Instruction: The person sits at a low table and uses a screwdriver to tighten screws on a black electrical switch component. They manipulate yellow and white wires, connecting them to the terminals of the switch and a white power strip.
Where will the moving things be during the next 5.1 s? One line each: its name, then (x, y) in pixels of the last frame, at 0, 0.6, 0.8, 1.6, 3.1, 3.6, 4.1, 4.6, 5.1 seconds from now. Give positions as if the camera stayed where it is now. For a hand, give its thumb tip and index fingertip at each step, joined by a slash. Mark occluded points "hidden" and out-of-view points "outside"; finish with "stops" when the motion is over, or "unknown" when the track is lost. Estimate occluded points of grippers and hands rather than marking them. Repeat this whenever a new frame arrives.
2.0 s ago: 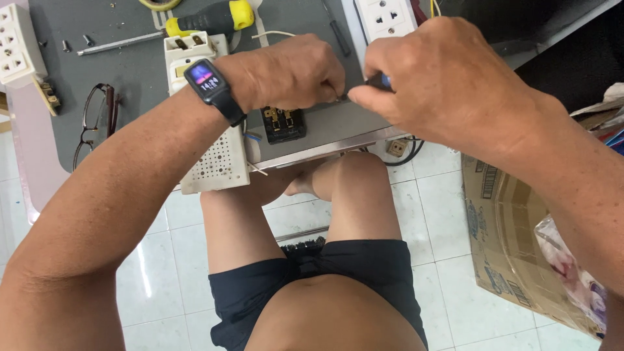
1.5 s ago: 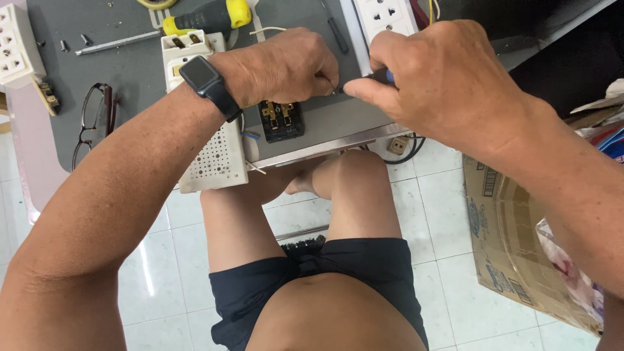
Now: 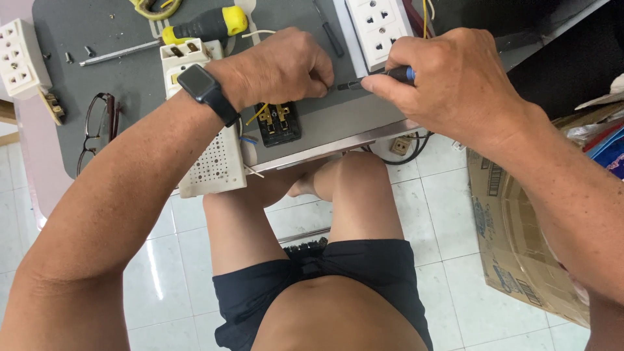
black precision screwdriver with blue cap: (378, 79) (402, 67) (412, 41) (283, 59) (304, 96) (295, 106) (293, 120) (295, 90) (296, 88)
short yellow wire: (256, 114) (251, 124) (221, 115) (206, 162) (197, 180) (179, 176) (207, 182) (202, 160) (210, 153)
small metal screw: (330, 89) (341, 74) hidden hidden hidden hidden hidden hidden hidden
left hand: (322, 89)/(325, 91) (321, 69)/(316, 78) (285, 36)/(276, 59) (255, 67)/(266, 92) (241, 112)/(255, 129) (240, 116)/(249, 141) (239, 120)/(234, 154) (257, 94)/(240, 139) (244, 97)/(247, 115)
right hand: (367, 82)/(401, 74) (387, 67)/(421, 68) (425, 34)/(418, 22) (267, 69)/(264, 67) (278, 107)/(278, 91) (270, 110)/(273, 97) (274, 113)/(263, 103) (275, 101)/(281, 78) (271, 101)/(274, 85)

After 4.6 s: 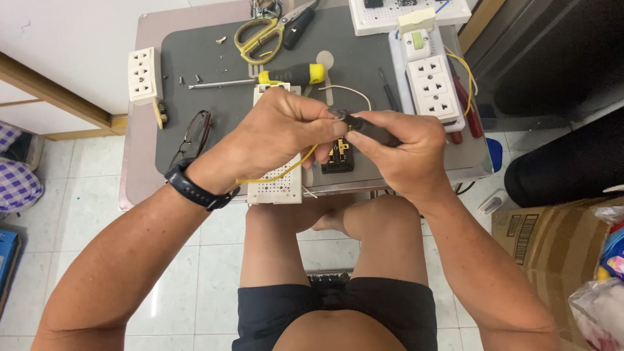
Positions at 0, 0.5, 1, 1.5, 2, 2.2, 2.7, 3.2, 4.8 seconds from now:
black precision screwdriver with blue cap: (367, 128) (365, 127) (394, 111) (378, 103) (370, 96) (362, 98) (352, 101) (348, 99) (324, 88)
short yellow wire: (295, 165) (293, 164) (291, 127) (295, 160) (306, 163) (306, 165) stops
small metal screw: hidden hidden (337, 96) (326, 103) hidden hidden hidden hidden hidden
left hand: (346, 125)/(328, 154) (328, 127)/(327, 140) (314, 130)/(320, 129) (295, 128)/(292, 152) (304, 134)/(309, 144) (307, 131)/(312, 139) (307, 131)/(307, 150) (307, 131)/(308, 148) (306, 138)/(311, 147)
right hand: (349, 134)/(358, 117) (344, 133)/(348, 122) (403, 120)/(397, 106) (376, 104)/(385, 97) (366, 85)/(368, 69) (361, 87)/(360, 70) (352, 90)/(349, 78) (346, 90)/(343, 77) (322, 81)/(340, 80)

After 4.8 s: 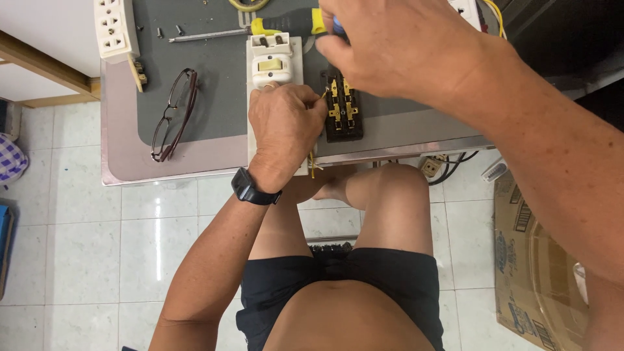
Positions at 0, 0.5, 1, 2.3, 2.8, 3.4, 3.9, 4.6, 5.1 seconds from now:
black precision screwdriver with blue cap: (337, 39) (337, 40) (332, 45) (339, 48) (336, 50) (333, 46) (324, 50) (333, 45) (328, 47)
short yellow wire: (313, 138) (313, 140) (321, 141) (349, 128) stops
left hand: (312, 102)/(317, 113) (313, 101)/(313, 112) (313, 111)/(310, 128) (317, 148)/(325, 152) (352, 150)/(358, 148) (354, 147)/(358, 147) (360, 155)/(356, 133) (367, 147)/(335, 107) (352, 134)/(334, 105)
right hand: (334, 30)/(357, 28) (339, 32)/(378, 42) (385, 27)/(388, 42) (368, 31)/(356, 30) (341, 37)/(367, 46) (381, 24)/(383, 41) (361, 23)/(353, 38) (353, 43)/(355, 40) (359, 30)/(365, 39)

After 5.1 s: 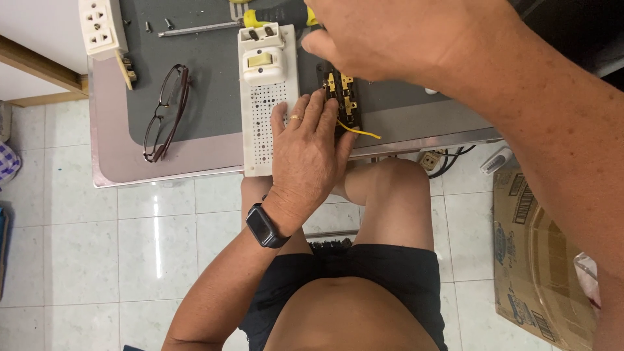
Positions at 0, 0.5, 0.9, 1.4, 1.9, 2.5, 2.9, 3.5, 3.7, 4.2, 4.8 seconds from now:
black precision screwdriver with blue cap: (327, 39) (326, 38) (327, 40) (359, 39) (408, 47) (408, 50) (412, 51) (413, 56) (430, 59) (417, 83) (421, 78)
left hand: (352, 130)/(333, 101) (348, 127)/(334, 103) (348, 128)/(333, 103) (353, 129)/(332, 101) (187, 78)/(184, 70) (135, 8)/outside (122, 12)/(121, 11) outside (222, 22)/(228, 16) (348, 22)/(355, 21) (353, 21)/(361, 17)
right hand: (359, 21)/(365, 31) (348, 28)/(359, 37) (352, 23)/(369, 41) (347, 27)/(368, 23) (423, 68)/(421, 55) (424, 66)/(419, 60) (426, 63)/(419, 56) (429, 64)/(424, 61) (442, 78)/(441, 67) (422, 100)/(428, 79) (429, 91)/(431, 75)

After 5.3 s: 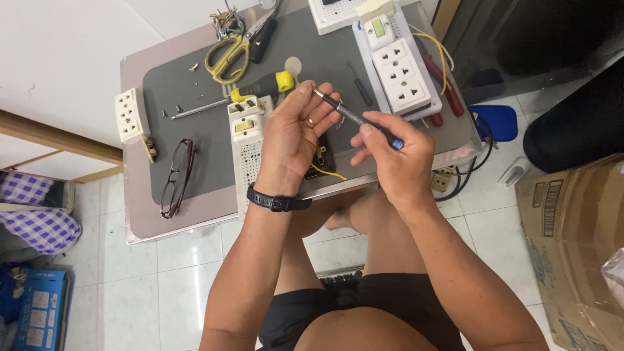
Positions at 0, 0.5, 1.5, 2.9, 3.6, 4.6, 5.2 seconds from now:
black precision screwdriver with blue cap: (359, 119) (398, 114) (438, 124) (395, 162) (378, 146) (368, 96) (335, 83)
short white wire: (335, 92) (335, 92) (277, 103) (289, 129) (285, 162) (311, 167) (311, 147)
small metal screw: (313, 89) (349, 76) (391, 83) (330, 139) (319, 115) (338, 44) (310, 33)
left hand: (308, 88)/(315, 81) (306, 83)/(306, 80) (287, 98)/(288, 105) (307, 126)/(313, 129) (301, 113)/(301, 95) (321, 116)/(318, 105) (323, 127)/(321, 125)
right hand: (366, 129)/(362, 116) (399, 124)/(398, 110) (446, 135)/(444, 121) (401, 166)/(400, 153) (386, 154)/(386, 141) (372, 125)/(362, 112) (333, 118)/(330, 112)

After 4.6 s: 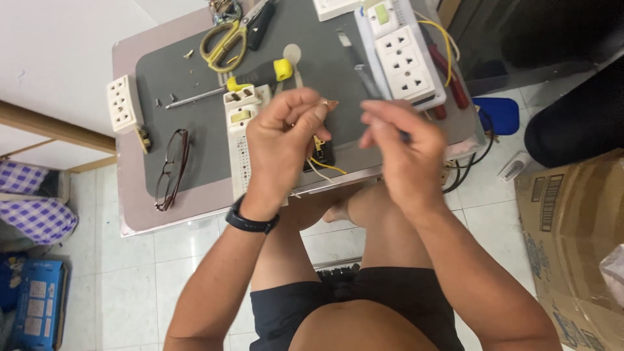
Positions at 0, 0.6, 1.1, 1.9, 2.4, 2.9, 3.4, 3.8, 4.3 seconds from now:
black precision screwdriver with blue cap: (371, 88) (336, 73) (331, 73) (320, 92) (321, 96) (355, 82) (326, 86) (324, 77) (356, 147)
short white wire: (310, 161) (311, 140) (295, 148) (279, 155) (284, 159) (280, 147) (286, 150) (280, 167) (262, 145)
small metal screw: (339, 31) (310, 19) (303, 16) (280, 41) (281, 49) (329, 13) (279, 25) (288, 12) (313, 97)
left hand: (320, 108)/(318, 96) (322, 120)/(321, 118) (317, 128)/(317, 124) (309, 136)/(316, 127) (299, 132)/(309, 124) (296, 117)/(296, 103) (307, 130)/(314, 121) (303, 131)/(312, 127) (275, 101)/(281, 103)
right hand: (374, 119)/(364, 104) (333, 110)/(330, 104) (331, 120)/(327, 120) (325, 132)/(318, 133) (328, 128)/(322, 137) (348, 126)/(339, 118) (328, 118)/(323, 121) (330, 115)/(322, 127) (365, 172)/(350, 164)

